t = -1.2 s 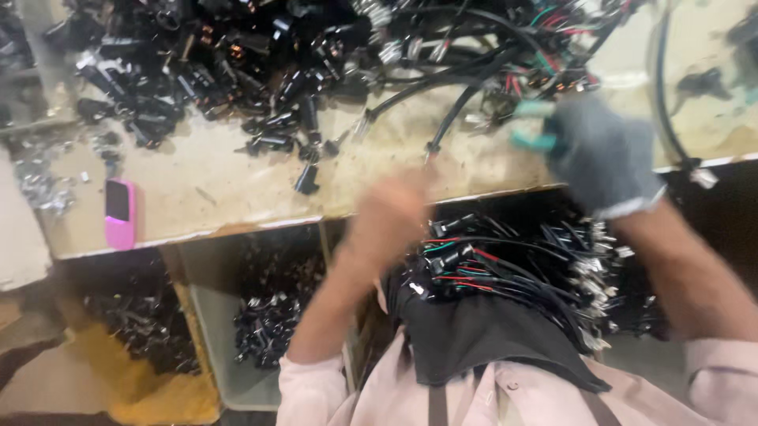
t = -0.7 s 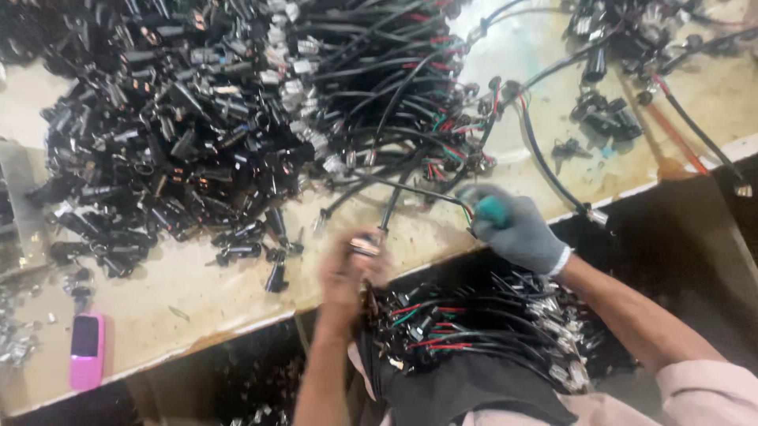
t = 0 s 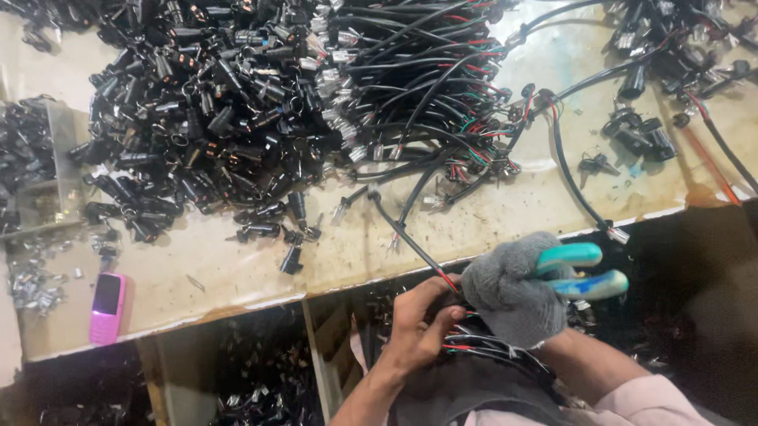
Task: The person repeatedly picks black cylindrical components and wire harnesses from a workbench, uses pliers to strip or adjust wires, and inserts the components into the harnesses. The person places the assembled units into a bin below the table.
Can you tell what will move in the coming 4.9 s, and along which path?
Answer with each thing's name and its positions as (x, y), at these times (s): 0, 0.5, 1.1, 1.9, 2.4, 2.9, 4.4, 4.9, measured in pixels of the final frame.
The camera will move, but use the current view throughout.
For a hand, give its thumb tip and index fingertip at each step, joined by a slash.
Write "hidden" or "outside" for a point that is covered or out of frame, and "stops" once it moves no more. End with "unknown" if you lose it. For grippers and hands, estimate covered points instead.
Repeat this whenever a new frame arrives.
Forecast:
teal-handled pliers: (566, 271) (470, 155) (479, 242) (488, 245) (496, 296) (569, 270) (465, 333) (569, 261)
black wire harness: (409, 240) (497, 322) hidden hidden hidden hidden hidden hidden
black wire harness: hidden hidden (444, 176) (465, 170) (454, 194) (426, 236) hidden hidden
black wire harness: (397, 175) (397, 175) (402, 195) (401, 194) (401, 194) (401, 194) (419, 224) (423, 233)
black cylindrical component: (445, 308) (423, 299) hidden hidden hidden hidden hidden hidden
black cylindrical component: hidden hidden (283, 174) (419, 272) (449, 275) (448, 303) hidden hidden
black cylindrical component: hidden hidden hidden hidden hidden hidden (428, 300) (447, 309)
left hand: (458, 308)/(457, 281) (434, 322)/(443, 276) (322, 168)/(288, 159) (431, 272)/(435, 258) (456, 275)/(466, 264) (465, 300)/(463, 281) (437, 302)/(433, 270) (459, 317)/(454, 286)
right hand: (470, 295)/(499, 282) (473, 164)/(479, 151) (492, 248)/(485, 226) (503, 243)/(500, 232) (492, 281)/(479, 259) (502, 279)/(504, 274) (476, 315)/(461, 303) (477, 277)/(477, 270)

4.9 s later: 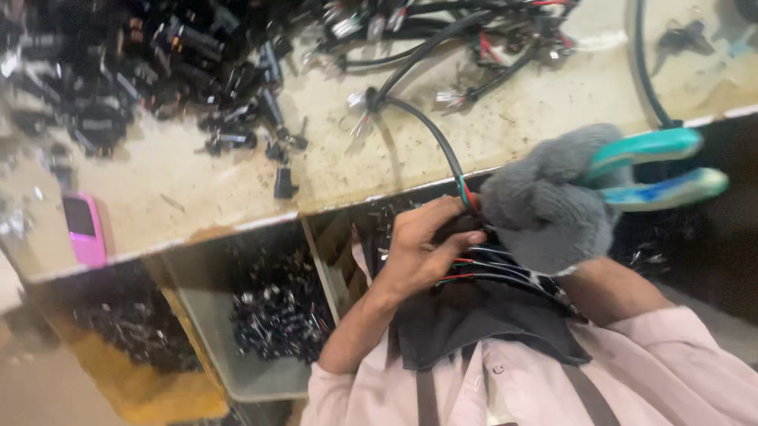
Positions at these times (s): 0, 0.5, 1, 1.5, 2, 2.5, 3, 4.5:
teal-handled pliers: (634, 173) (458, 57) (492, 134) (555, 112) (525, 186) (650, 187) (513, 2) (517, 96)
black wire harness: (436, 134) (509, 226) hidden hidden hidden hidden hidden hidden
black wire harness: hidden hidden (443, 64) (461, 71) (408, 139) (415, 163) (515, 225) hidden
black cylindrical component: hidden hidden (255, 44) (441, 186) (449, 207) (451, 230) (429, 212) hidden
left hand: (472, 233)/(470, 199) (466, 259)/(493, 220) (284, 56)/(257, 30) (443, 197)/(452, 169) (459, 212)/(454, 184) (468, 241)/(467, 210) (439, 239)/(444, 197) (247, 125)/(223, 92)
right hand: (503, 192)/(503, 183) (462, 55)/(467, 19) (498, 131)/(508, 113) (509, 136)/(513, 136) (479, 201)/(489, 174) (514, 195)/(517, 178) (539, 5)/outside (515, 111)/(517, 80)

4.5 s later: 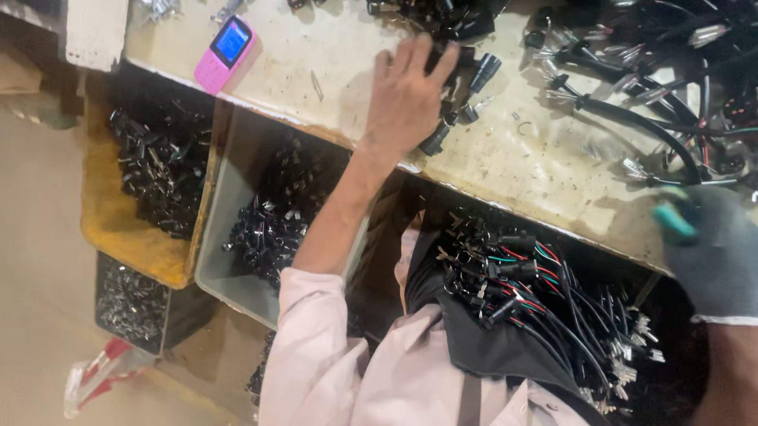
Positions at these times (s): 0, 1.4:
teal-handled pliers: (675, 213) (695, 224)
black cylindrical component: (429, 59) (357, 147)
left hand: (432, 76)/(446, 37) (379, 155)/(364, 122)
right hand: (661, 223)/(687, 200) (686, 226)/(704, 220)

